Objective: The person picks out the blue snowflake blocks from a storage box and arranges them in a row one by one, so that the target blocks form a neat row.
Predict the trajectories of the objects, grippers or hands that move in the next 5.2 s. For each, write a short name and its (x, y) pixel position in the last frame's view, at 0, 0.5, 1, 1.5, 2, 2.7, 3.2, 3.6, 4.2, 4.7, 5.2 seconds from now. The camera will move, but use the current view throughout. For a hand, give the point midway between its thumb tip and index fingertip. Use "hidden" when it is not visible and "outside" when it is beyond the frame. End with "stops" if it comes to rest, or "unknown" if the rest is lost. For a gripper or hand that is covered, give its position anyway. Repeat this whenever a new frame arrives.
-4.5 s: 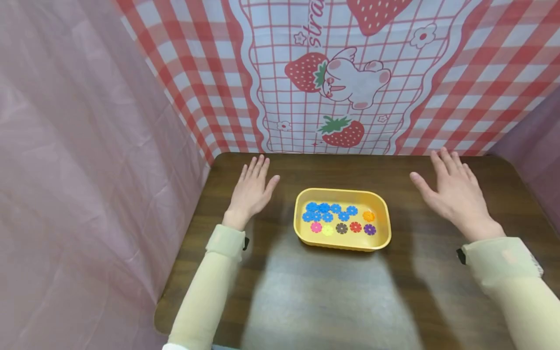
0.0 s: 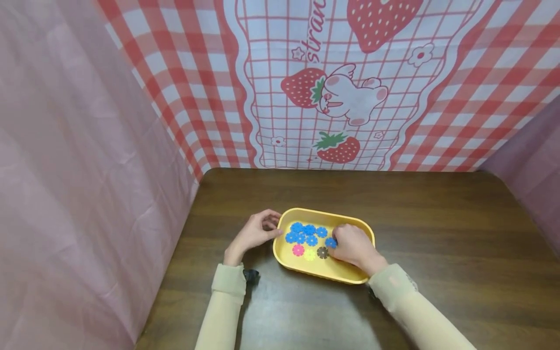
blue snowflake block: (331, 243) (329, 243) (329, 243) (343, 235) (380, 238) (378, 264) stops
blue snowflake block: (338, 235) (338, 235) (338, 235) (338, 235) (338, 235) (338, 235) (338, 235) (338, 235) (338, 235) (338, 235) (327, 234)
right hand: (338, 246) (333, 243) (333, 243) (345, 236) (380, 241) (380, 266) (380, 266) (384, 253) (353, 228) (337, 234) (335, 237)

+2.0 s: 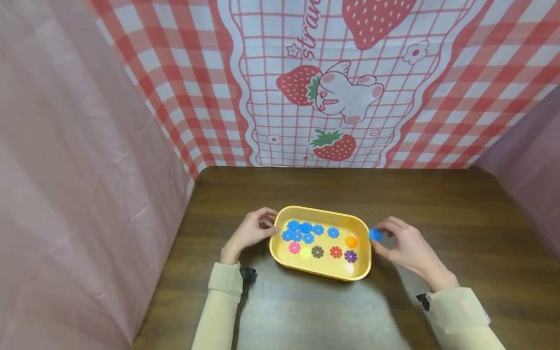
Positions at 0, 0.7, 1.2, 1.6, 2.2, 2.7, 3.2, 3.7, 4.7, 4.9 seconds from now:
blue snowflake block: (376, 235) (374, 261) stops
blue snowflake block: (333, 232) (333, 232) (333, 232) (333, 232) (333, 232) (333, 232) (327, 233) (322, 238) (321, 236) (327, 236)
right hand: (376, 239) (376, 262) (376, 263) (380, 250) (350, 226) (333, 232) (331, 234) (324, 237) (324, 237) (329, 238)

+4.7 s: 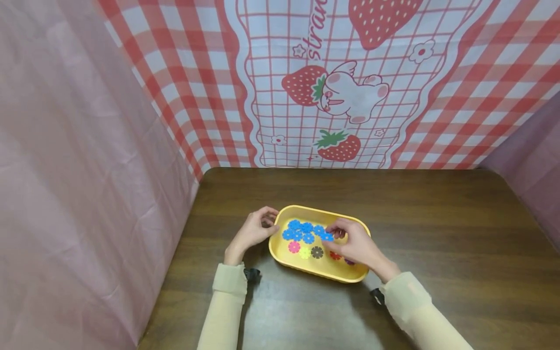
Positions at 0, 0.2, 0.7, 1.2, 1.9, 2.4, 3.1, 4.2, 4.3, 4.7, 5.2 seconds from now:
blue snowflake block: (327, 236) (333, 237) (373, 242) (392, 250) (396, 261) (395, 264) stops
right hand: (330, 238) (335, 239) (374, 245) (393, 252) (397, 261) (395, 265) (396, 256) (332, 228) (327, 231) (317, 237) (313, 239)

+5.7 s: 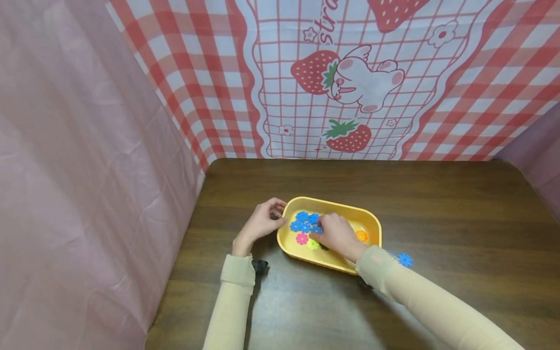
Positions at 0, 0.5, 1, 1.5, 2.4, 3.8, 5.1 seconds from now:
blue snowflake block: (317, 229) (317, 230) (330, 223) (356, 215) (405, 238) (422, 260) (422, 262)
right hand: (318, 231) (321, 232) (332, 225) (358, 216) (407, 239) (420, 259) (403, 222)

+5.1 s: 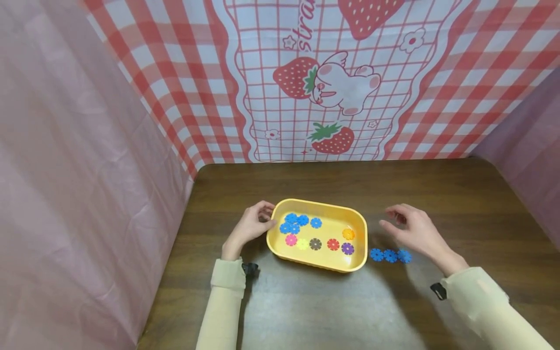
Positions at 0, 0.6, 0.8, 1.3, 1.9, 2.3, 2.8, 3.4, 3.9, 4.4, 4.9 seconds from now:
blue snowflake block: (316, 223) (316, 223) (316, 223) (316, 223) (313, 225) (312, 227) (314, 229) (333, 219) (371, 216) (405, 233) (417, 250)
right hand: (386, 218) (338, 215) (331, 219) (322, 224) (316, 228) (316, 228) (320, 231) (339, 221) (376, 219) (410, 236) (422, 251)

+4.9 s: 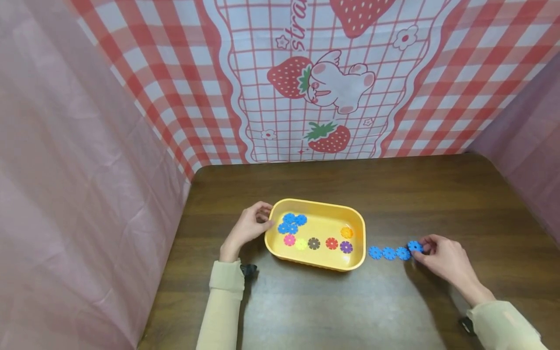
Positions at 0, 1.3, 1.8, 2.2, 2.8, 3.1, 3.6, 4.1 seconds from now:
right hand: (420, 248) (418, 240) (413, 234) (397, 225) (349, 213) (327, 215) (309, 222) (306, 222)

